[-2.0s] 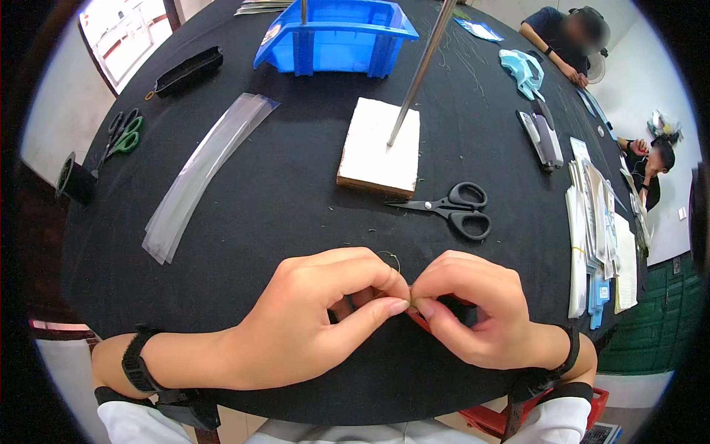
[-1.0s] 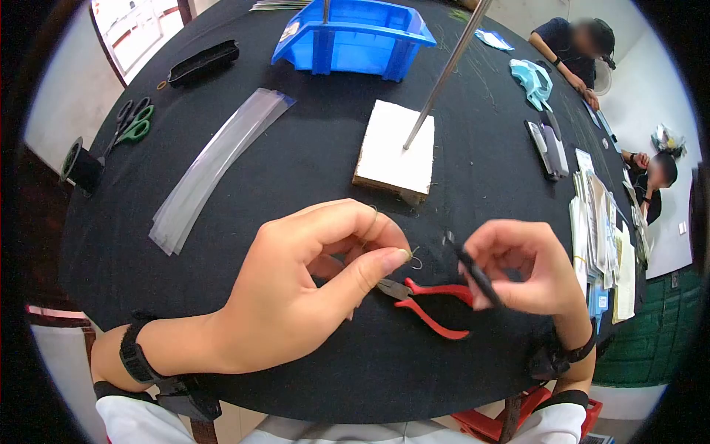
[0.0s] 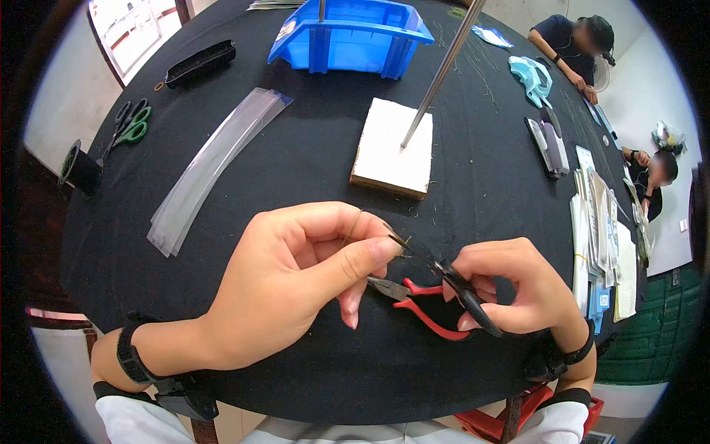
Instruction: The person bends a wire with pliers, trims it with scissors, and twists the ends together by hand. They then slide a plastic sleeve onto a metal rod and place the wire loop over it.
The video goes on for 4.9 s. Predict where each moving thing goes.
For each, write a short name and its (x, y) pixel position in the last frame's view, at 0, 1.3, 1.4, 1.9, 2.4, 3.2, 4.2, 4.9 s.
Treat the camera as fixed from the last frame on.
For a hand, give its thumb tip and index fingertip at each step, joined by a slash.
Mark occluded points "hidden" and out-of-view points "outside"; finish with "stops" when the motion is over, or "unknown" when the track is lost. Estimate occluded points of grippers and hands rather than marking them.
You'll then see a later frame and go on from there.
black scissors: (453, 280) (441, 213) (441, 209) (448, 207) stops
thin wire line with hook: (404, 246) (410, 258) (409, 254) (418, 245) (407, 257) (383, 288) (436, 235) (514, 204)
left hand: (383, 245)/(385, 249) (391, 256)/(392, 256) (392, 254)/(394, 252) (386, 223)/(407, 222) (347, 181)/(411, 190) (381, 182)/(412, 159) (389, 203)/(422, 189) (377, 181)/(381, 186)
right hand: (468, 317)/(460, 287) (474, 238)/(479, 210) (475, 226)/(478, 202) (433, 258)/(425, 258) (412, 272)/(402, 268) (386, 304)/(376, 296) (454, 247)/(448, 239) (544, 207)/(545, 198)

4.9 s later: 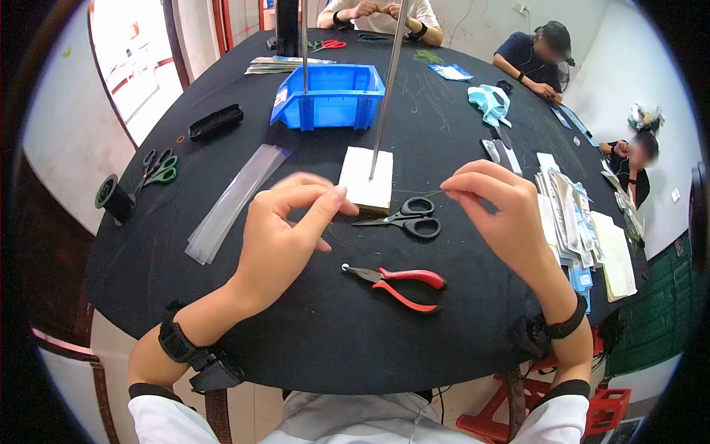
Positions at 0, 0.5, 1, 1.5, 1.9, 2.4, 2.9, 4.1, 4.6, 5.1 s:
thin wire line with hook: (427, 194) (395, 242) (394, 234) (393, 232) (393, 229) (393, 229) (393, 226) (414, 61) (419, 78) (415, 71)
left hand: (338, 190)/(345, 197) (390, 257)/(392, 250) (379, 243)/(384, 238) (384, 239)/(386, 234) (379, 237)/(382, 232) (379, 238)/(382, 238) (378, 233)/(378, 222) (396, 62)/(398, 56) (394, 81)/(404, 77) (399, 74)/(400, 70)
right hand: (458, 194)/(456, 189) (422, 262)/(412, 235) (412, 231)/(408, 218) (405, 240)/(396, 234) (407, 237)/(404, 235) (412, 230)/(411, 222) (406, 221)/(396, 217) (427, 64)/(425, 66) (432, 81)/(432, 76) (429, 75)/(422, 72)

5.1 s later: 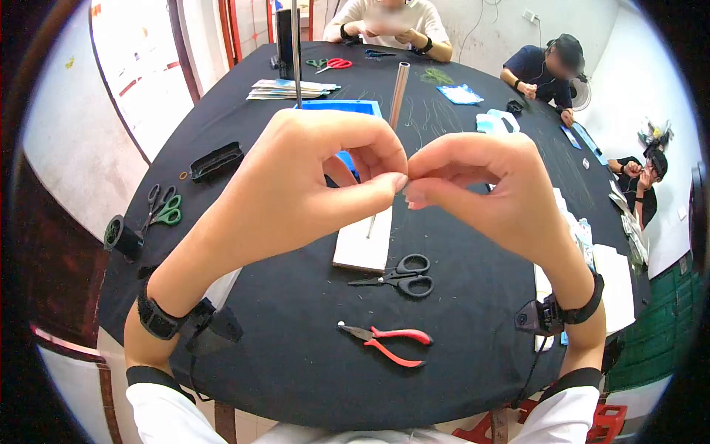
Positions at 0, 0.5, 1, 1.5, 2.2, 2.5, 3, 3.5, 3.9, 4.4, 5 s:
thin wire line with hook: (407, 178) (409, 160) (411, 170) (416, 148) (408, 72) (410, 66) (408, 60) (408, 61) (409, 59) (410, 79) (394, 150)
left hand: (389, 182)/(391, 173) (390, 169)/(389, 154) (387, 176)/(390, 165) (396, 155)/(398, 145) (384, 104)/(390, 83) (386, 102)/(391, 83) (384, 65)/(392, 55) (392, 57)/(397, 52) (391, 61)/(393, 47) (395, 67)/(403, 52) (358, 109)/(355, 108)
right hand: (421, 186)/(415, 177) (422, 164)/(408, 165) (423, 175)/(412, 177) (433, 152)/(411, 160) (428, 69)/(409, 75) (423, 67)/(412, 71) (421, 68)/(409, 65) (422, 68)/(406, 64) (422, 69)/(411, 67) (418, 92)/(407, 95) (394, 198)/(386, 205)

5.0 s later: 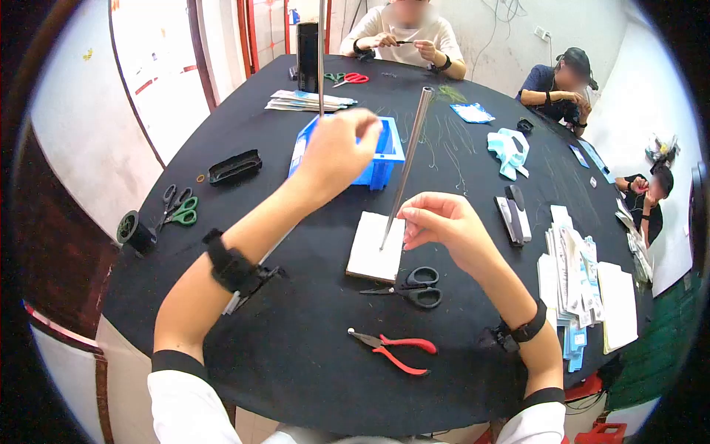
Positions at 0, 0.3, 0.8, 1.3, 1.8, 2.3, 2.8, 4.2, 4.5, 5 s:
thin wire line with hook: (410, 166) (408, 167) (402, 171) (398, 182) (401, 178) (401, 175) (397, 187) (402, 173) stops
clear plastic sleeve: hidden hidden (360, 132) (365, 178) (374, 147) (347, 197) (373, 209) (371, 35) (417, 84) (347, 46)
left hand: (378, 125)/(375, 124) (400, 146)/(384, 146) (337, 101)/(345, 117) (368, 120)/(351, 129) (394, 97)/(393, 92) (362, 126)/(363, 118) (386, 165)/(379, 174) (390, 47)/(381, 67) (416, 66)/(405, 80) (369, 47)/(383, 50)
right hand: (410, 211)/(401, 218) (400, 213)/(394, 227) (401, 225)/(390, 228) (386, 244)/(371, 226) (394, 242)/(375, 235) (396, 243)/(378, 234) (384, 249)/(373, 258) (394, 236)/(378, 245) (395, 236)/(384, 252) (393, 235)/(385, 255)

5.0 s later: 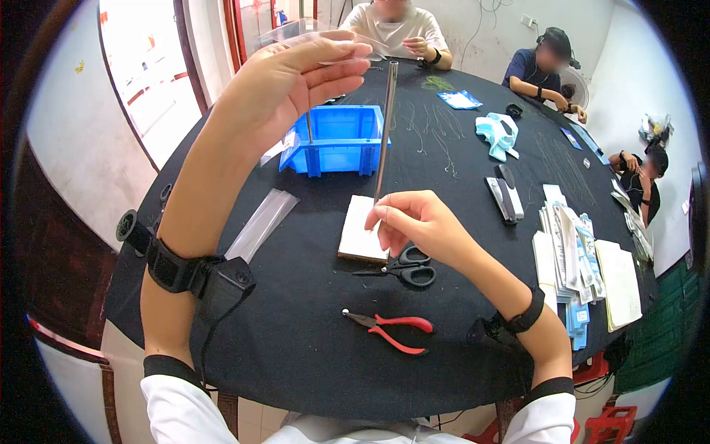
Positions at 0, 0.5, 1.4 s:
clear plastic sleeve: (322, 33) (350, 50) (344, 14)
left hand: (340, 32)/(355, 35) (362, 32)/(372, 39) (382, 29)/(365, 45)
right hand: (379, 210)/(373, 231) (380, 208)/(377, 231) (398, 208)/(398, 232)

